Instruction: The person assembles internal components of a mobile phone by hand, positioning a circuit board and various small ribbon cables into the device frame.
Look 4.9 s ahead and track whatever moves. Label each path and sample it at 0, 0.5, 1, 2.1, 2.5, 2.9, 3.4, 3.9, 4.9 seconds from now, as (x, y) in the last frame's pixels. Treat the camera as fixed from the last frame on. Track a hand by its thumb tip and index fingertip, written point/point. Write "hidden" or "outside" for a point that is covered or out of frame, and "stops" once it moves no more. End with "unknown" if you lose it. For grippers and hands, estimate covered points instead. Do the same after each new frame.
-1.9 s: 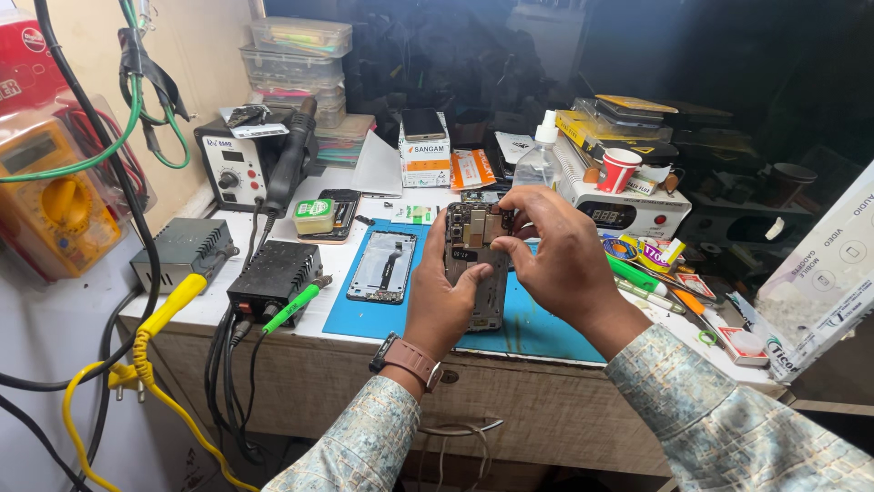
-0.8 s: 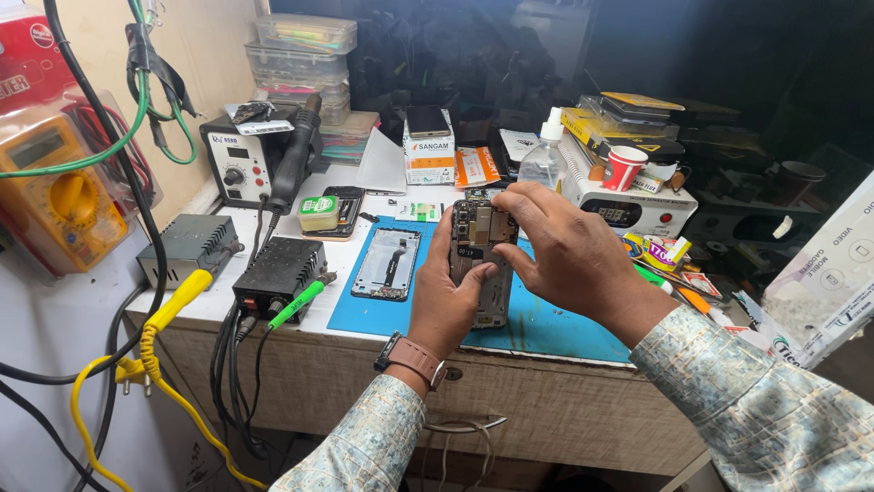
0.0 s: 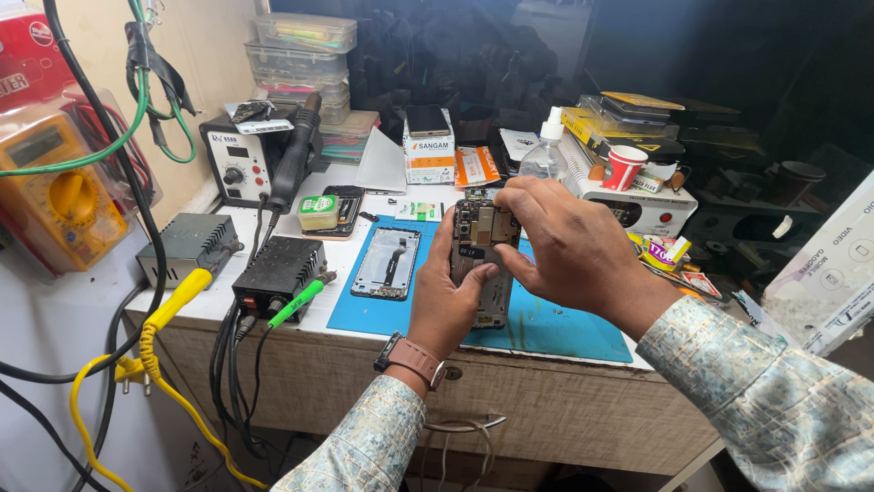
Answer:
grey metal phone frame: (482, 262) (488, 277) (478, 324) (485, 325) stops
phone circuit board: (482, 223) (514, 238) (522, 324) stops
small red screwdriver: hidden hidden (595, 303) (566, 269) (556, 258) (526, 254) (524, 256) (524, 256) (527, 267)
left hand: (493, 269)/(457, 205) (501, 277)/(500, 212) (497, 324)/(516, 294) (504, 319)/(513, 305) (498, 315)/(498, 308) stops
right hand: (501, 253)/(505, 199) (518, 265)/(530, 194) (588, 288)/(600, 270) (578, 245)/(572, 243) (543, 261)/(549, 247) (517, 243)/(522, 230) (518, 245)/(521, 234) (518, 245)/(520, 233) (523, 263)/(532, 263)

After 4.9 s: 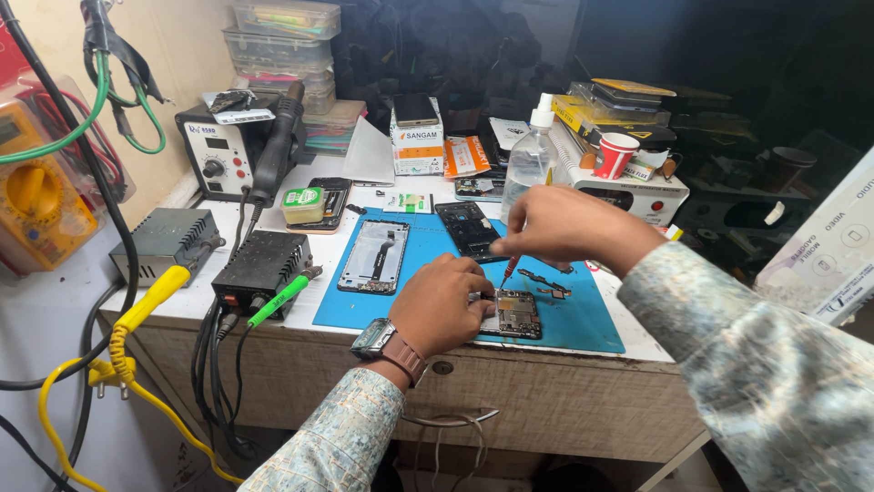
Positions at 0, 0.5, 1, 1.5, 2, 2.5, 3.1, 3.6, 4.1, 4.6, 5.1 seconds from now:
small red screwdriver: (516, 256) (502, 263) (506, 259) (540, 249) (605, 265) (604, 280) stops
left hand: (490, 304)/(489, 300) (494, 310)/(489, 302) (484, 281)/(494, 283) (490, 285)/(499, 291) (499, 297)/(497, 286) (536, 281)/(539, 280) (536, 284)/(544, 288) (500, 330)/(505, 289) (498, 337)/(496, 284) (493, 329)/(497, 286) (494, 323)/(504, 284)
right hand: (511, 251)/(521, 251) (493, 256)/(487, 238) (489, 243)/(513, 240) (530, 254)/(531, 246) (594, 299)/(587, 292) (589, 297)/(590, 285) (589, 294)/(591, 282) (552, 315)/(544, 282) (513, 346)/(503, 273) (515, 339)/(496, 272) (534, 320)/(513, 274)

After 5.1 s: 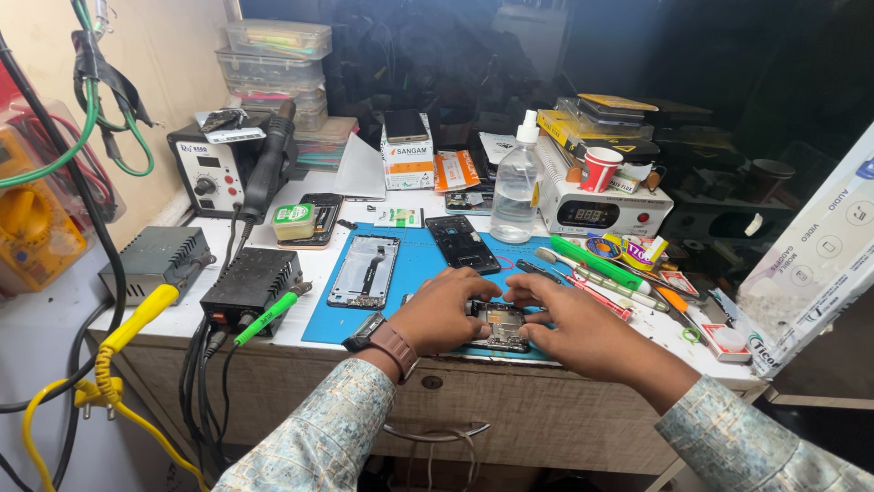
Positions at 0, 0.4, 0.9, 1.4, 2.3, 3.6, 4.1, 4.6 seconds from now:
phone circuit board: (504, 324) (505, 321) (497, 313) (501, 304) (518, 283) (485, 250) (461, 268) (459, 273)
left hand: (489, 335)/(499, 296) (488, 332)/(500, 298) (487, 320)/(494, 298) (472, 313)/(488, 295) (487, 269)/(480, 284) (435, 280)/(428, 260) (415, 310)/(418, 295) (421, 310)/(424, 295)
right hand: (529, 331)/(508, 285) (515, 345)/(508, 280) (512, 341)/(510, 320) (516, 309)/(514, 299) (542, 303)/(535, 289) (517, 256)/(514, 256) (487, 267)/(485, 267) (508, 256)/(509, 271)

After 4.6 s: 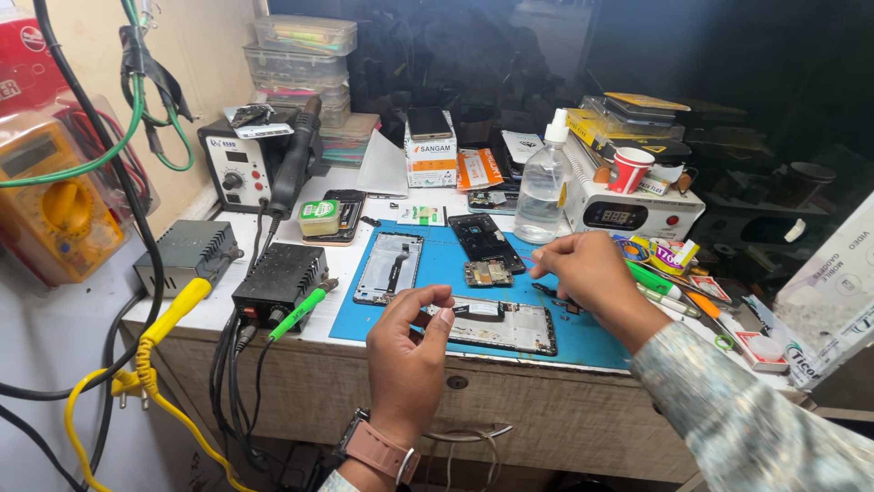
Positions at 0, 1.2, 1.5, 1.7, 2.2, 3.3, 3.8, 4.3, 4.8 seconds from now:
grey metal phone frame: (490, 325) (491, 313) (508, 279) (514, 267) (500, 262) (498, 276) (502, 285) (506, 292) (511, 302)
left hand: (449, 310)/(452, 294) (488, 353)/(509, 272) (502, 266)/(504, 243) (502, 260)/(503, 246) (501, 273)/(496, 238) (483, 278)/(480, 239) (489, 277)/(500, 248) (489, 292)/(485, 259) (494, 301)/(482, 264)
right hand: (534, 258)/(535, 272) (532, 305)/(526, 273) (544, 236)/(539, 210) (523, 212)/(515, 188) (505, 265)/(510, 237) (526, 285)/(532, 253) (510, 301)/(521, 265) (554, 285)/(557, 257) (554, 268)/(559, 245)

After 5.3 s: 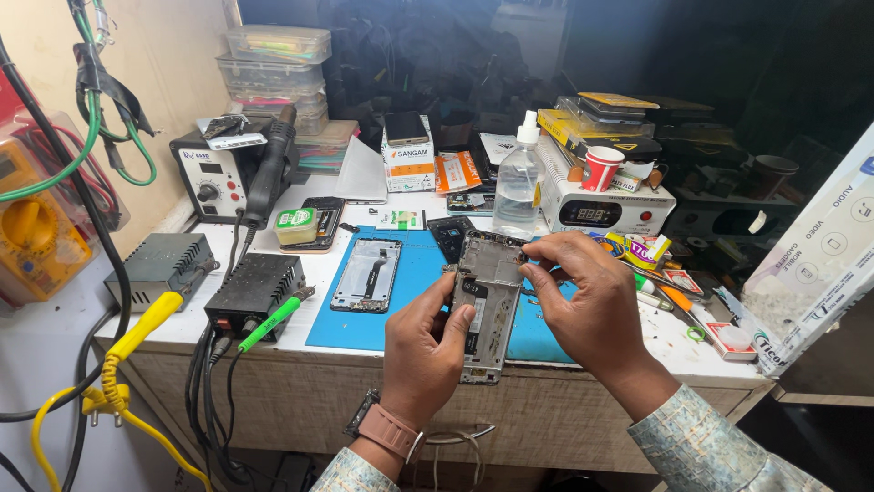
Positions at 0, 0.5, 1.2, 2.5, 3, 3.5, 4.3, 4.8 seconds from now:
grey metal phone frame: (485, 306) (488, 307) (475, 285) (472, 299) (472, 300) (475, 302) (483, 295) (491, 297)
left hand: (472, 308)/(462, 269) (471, 312)/(461, 275) (460, 276)/(467, 248) (473, 280)/(484, 259) (474, 281)/(483, 261) (477, 284)/(486, 264) (479, 279)/(482, 257) (474, 294)/(467, 275)
right hand: (524, 269)/(528, 253) (529, 271)/(535, 261) (528, 283)/(538, 274) (531, 316)/(540, 316) (529, 315)/(528, 305) (534, 313)/(530, 308) (537, 314)/(540, 292) (537, 297)/(543, 269)

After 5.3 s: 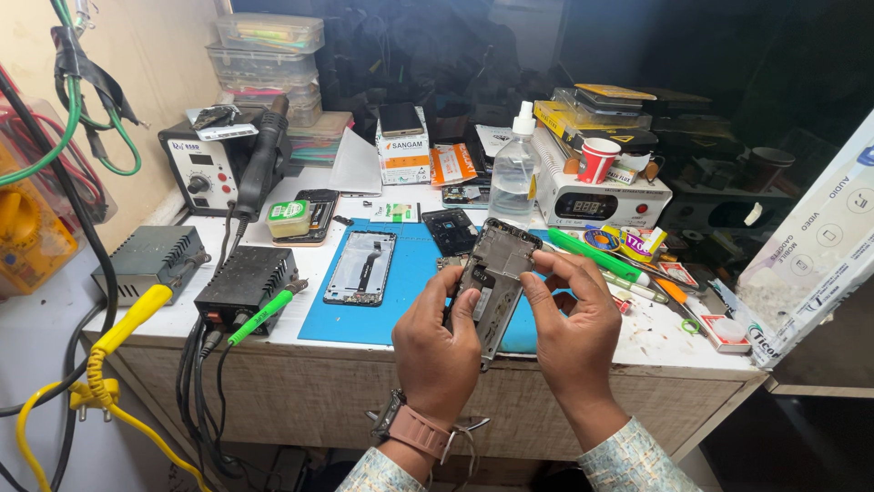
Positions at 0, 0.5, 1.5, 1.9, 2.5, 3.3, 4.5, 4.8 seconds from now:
grey metal phone frame: (492, 292) (497, 305) (510, 336) (533, 363) (541, 377) (561, 395) (591, 426) (599, 432)
left hand: (473, 293)/(463, 271) (474, 309)/(463, 287) (484, 340)/(466, 311) (508, 361)/(488, 323) (514, 386)/(486, 339) (535, 416)/(512, 365) (540, 484)/(523, 424) outside/(527, 430)
right hand: (525, 276)/(534, 253) (533, 280)/(542, 270) (559, 303)/(568, 289) (597, 303)/(603, 282) (612, 313)/(618, 284) (616, 339)/(648, 308) (727, 389)/(726, 388) (746, 402)/(723, 392)

